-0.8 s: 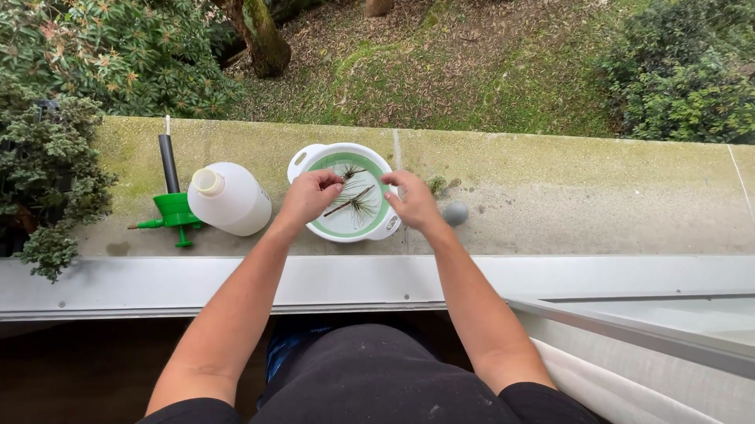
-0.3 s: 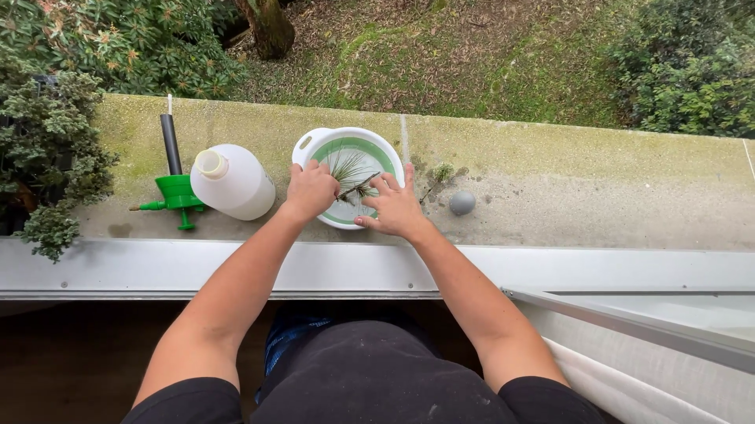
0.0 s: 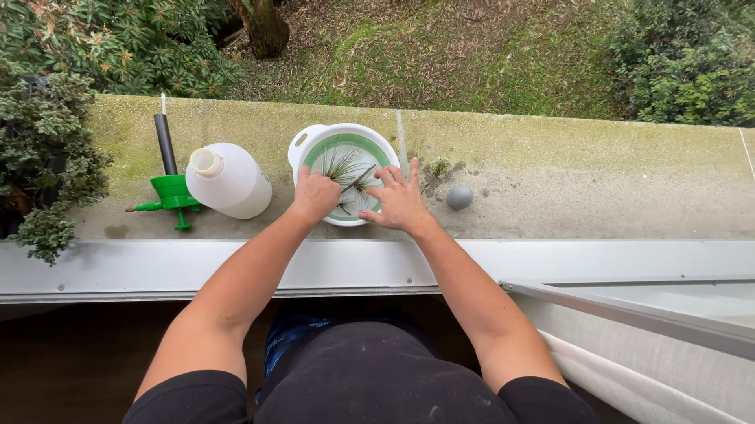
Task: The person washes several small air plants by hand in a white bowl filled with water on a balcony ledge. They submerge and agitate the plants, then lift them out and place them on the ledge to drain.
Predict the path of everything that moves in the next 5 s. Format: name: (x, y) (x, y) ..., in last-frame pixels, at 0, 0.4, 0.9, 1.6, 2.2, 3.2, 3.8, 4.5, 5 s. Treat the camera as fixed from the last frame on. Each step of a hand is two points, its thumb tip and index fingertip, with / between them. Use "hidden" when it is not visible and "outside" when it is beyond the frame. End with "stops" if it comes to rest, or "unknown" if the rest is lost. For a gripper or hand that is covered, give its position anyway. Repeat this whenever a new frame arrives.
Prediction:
pale green tufted sprig: (436, 172) (436, 172) (436, 172) (436, 172) (436, 172) (431, 171) (416, 132) (379, 134) (339, 145)
left hand: (331, 190)/(330, 200) (333, 190)/(335, 200) (332, 192)/(333, 202) (331, 192)/(330, 201) (331, 192)/(331, 200) (358, 178)/(360, 175) (365, 167)/(371, 161) (373, 156)/(374, 149) (327, 164)/(327, 160)
right hand: (357, 216)/(369, 195) (355, 218)/(363, 196) (372, 190)/(387, 161) (369, 191)/(383, 163) (371, 190)/(384, 163) (412, 185)/(415, 195) (401, 161)/(403, 167) (366, 167)/(371, 167) (366, 187)/(363, 179)

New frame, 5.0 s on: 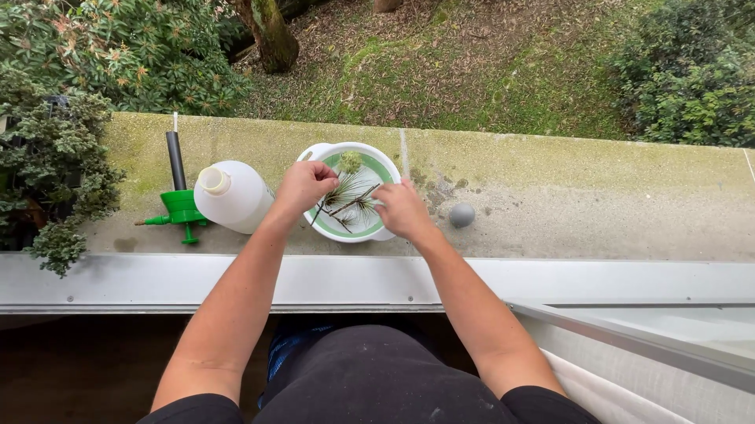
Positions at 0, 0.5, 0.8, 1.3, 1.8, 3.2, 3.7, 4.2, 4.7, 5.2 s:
white and green bowl: (350, 192) (350, 192) (350, 192) (350, 192) (350, 192) (350, 192) (350, 192) (352, 192) (356, 192) (380, 188)
pale green tufted sprig: (348, 166) (322, 163) (323, 168) (334, 178) (335, 180) (338, 185) (343, 181) (349, 177) stops
needled sprig with brown stem: (359, 201) (339, 214) (337, 214) (342, 214) (344, 211) (368, 199) stops
left hand: (335, 183)/(336, 180) (311, 183)/(316, 183) (310, 186)/(317, 188) (320, 186)/(322, 191) (319, 182)/(321, 189) (324, 189)/(325, 193) (335, 174)/(338, 173) (326, 185)/(302, 159) (311, 183)/(303, 173) (336, 176)/(327, 163)
right hand: (373, 205)/(370, 197) (329, 203)/(318, 200) (334, 207)/(326, 197) (341, 212)/(336, 196) (343, 214)/(337, 197) (353, 192)/(343, 175) (368, 164)/(365, 158) (385, 205)/(403, 176) (392, 211)/(405, 196) (413, 211)/(425, 196)

